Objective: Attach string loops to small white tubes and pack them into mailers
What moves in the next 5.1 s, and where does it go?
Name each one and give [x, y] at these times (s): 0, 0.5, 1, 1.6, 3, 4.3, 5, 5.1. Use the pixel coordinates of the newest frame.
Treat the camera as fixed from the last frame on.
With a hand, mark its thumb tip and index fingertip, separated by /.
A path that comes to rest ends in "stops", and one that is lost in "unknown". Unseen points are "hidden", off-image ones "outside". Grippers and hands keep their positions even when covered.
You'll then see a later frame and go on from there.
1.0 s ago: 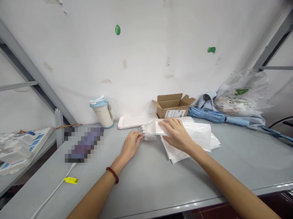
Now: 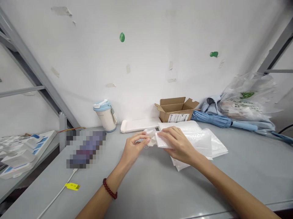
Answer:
white bubble mailer: [183, 140] [174, 137] [176, 139] [177, 138] [196, 124] [189, 123] stops
white bubble mailer: [140, 124] [140, 124] [140, 124] [140, 124] [140, 124] [143, 121] [153, 124] [155, 124]
left hand: [150, 138]/[151, 138] [149, 138]/[145, 140] [151, 139]/[149, 136] [152, 139]/[153, 135] [165, 127]/[165, 128] [126, 126]/[127, 126] [137, 132]/[140, 129] [139, 133]/[142, 131]
right hand: [165, 141]/[158, 135] [165, 142]/[155, 134] [161, 143]/[152, 138] [167, 139]/[153, 131] [177, 123]/[177, 124] [177, 133]/[181, 135] [190, 129]/[182, 120] [189, 127]/[180, 119]

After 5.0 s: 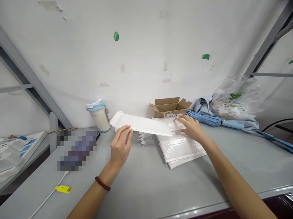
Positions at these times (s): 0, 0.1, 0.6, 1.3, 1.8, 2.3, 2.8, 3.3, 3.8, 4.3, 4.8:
white bubble mailer: [147, 125] [149, 125] [167, 135] [169, 139] [174, 136] [178, 133] [178, 132] [178, 133] [179, 134] stops
small white tube with string loop: hidden hidden hidden hidden hidden [143, 130] [143, 129] [144, 128] [152, 133] hidden hidden
left hand: [131, 133]/[134, 131] [133, 134]/[136, 132] [153, 151]/[161, 149] [145, 139]/[145, 141] [152, 146]/[147, 155] [136, 133]/[138, 132] [137, 126]/[138, 128] [142, 132]/[142, 131] [151, 133]/[152, 131] [135, 136]/[138, 133] [138, 137]/[139, 138]
right hand: [183, 129]/[175, 121] [182, 128]/[174, 120] [159, 149]/[155, 124] [161, 150]/[150, 132] [167, 148]/[153, 131] [164, 141]/[159, 125] [163, 139]/[160, 126] [162, 139]/[159, 127] [161, 139]/[158, 127] [164, 131]/[163, 121] [163, 132]/[162, 122]

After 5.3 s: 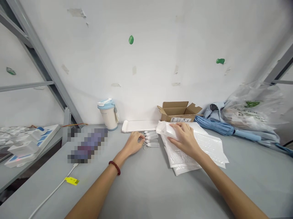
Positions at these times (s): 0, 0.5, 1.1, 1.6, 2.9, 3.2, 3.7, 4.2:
white bubble mailer: [190, 139] [189, 139] [188, 142] [189, 142] [184, 141] [187, 134] [187, 136] [185, 139]
small white tube with string loop: [151, 132] [148, 132] [154, 135] [156, 135] hidden hidden hidden hidden
small white tube with string loop: hidden hidden hidden hidden hidden [151, 132] [150, 132] [157, 137]
left hand: [144, 139]/[145, 140] [141, 129]/[141, 132] [151, 134]/[151, 135] [152, 133]/[153, 134] [158, 141]/[159, 141] [143, 133]/[144, 132] [141, 132]/[142, 134] [153, 136]/[155, 139]
right hand: [170, 136]/[170, 126] [169, 138]/[168, 128] [166, 142]/[163, 133] [166, 143]/[164, 130] [167, 145]/[163, 131] [175, 137]/[172, 123] [174, 137]/[171, 124] [170, 143]/[165, 131]

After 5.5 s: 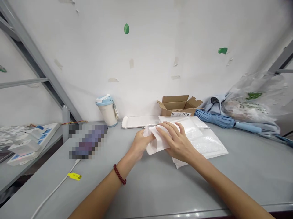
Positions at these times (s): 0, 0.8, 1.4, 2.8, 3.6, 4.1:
white bubble mailer: [173, 133] [168, 136] [187, 134] [214, 132] [193, 121] [188, 122]
left hand: [159, 136]/[158, 133] [157, 135]/[157, 133] [156, 133]/[159, 129] [161, 133]/[162, 138] [156, 117]/[157, 121] [139, 125]/[139, 126]
right hand: [166, 140]/[157, 128] [169, 137]/[157, 130] [174, 130]/[166, 130] [179, 131]/[171, 130] [180, 122]/[180, 119] [178, 122]/[178, 120]

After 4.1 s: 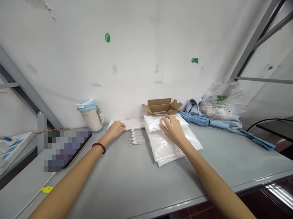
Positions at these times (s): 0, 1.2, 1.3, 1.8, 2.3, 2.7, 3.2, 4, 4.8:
white bubble mailer: [129, 124] [126, 130] [125, 131] [146, 144] [146, 136] [150, 136] [147, 160] [147, 162] [149, 164]
left hand: [125, 129]/[126, 129] [135, 145]/[139, 141] [134, 147]/[139, 143] [143, 156]/[148, 162] [135, 148]/[139, 161] [127, 132]/[130, 136] [128, 154]/[130, 155] [129, 154]/[128, 158] [130, 146]/[132, 146]
right hand: [161, 124]/[161, 121] [142, 144]/[139, 129] [145, 141]/[139, 129] [147, 157]/[138, 132] [150, 147]/[145, 125] [151, 145]/[145, 126] [143, 171]/[132, 154] [147, 168]/[135, 156] [148, 170]/[138, 159]

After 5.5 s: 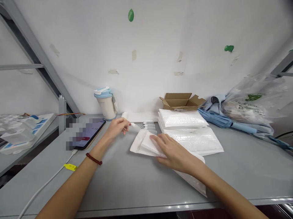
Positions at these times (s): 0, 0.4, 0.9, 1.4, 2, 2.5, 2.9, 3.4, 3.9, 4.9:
white bubble mailer: [168, 156] [166, 155] [166, 160] [168, 166] [168, 165] [167, 163] [167, 160] [165, 159] [162, 163] [163, 163]
small white tube with string loop: [135, 128] [134, 121] [142, 134] hidden hidden hidden hidden hidden hidden hidden
small white tube with string loop: [151, 131] [151, 131] [151, 131] [151, 131] [137, 131] [143, 139] hidden hidden hidden hidden
left hand: [130, 124]/[130, 127] [123, 120]/[122, 121] [139, 139]/[138, 142] [141, 134]/[143, 134] [132, 124]/[131, 127] [142, 137]/[140, 140] [141, 134]/[143, 137] [137, 132]/[138, 132] [138, 139]/[135, 143] [134, 144]/[144, 144]
right hand: [160, 157]/[150, 140] [157, 154]/[151, 135] [155, 157]/[149, 142] [154, 164]/[147, 151] [154, 162]/[147, 148] [155, 158]/[148, 144] [155, 155]/[149, 140] [153, 154]/[148, 139] [143, 173]/[140, 155] [150, 166]/[142, 155]

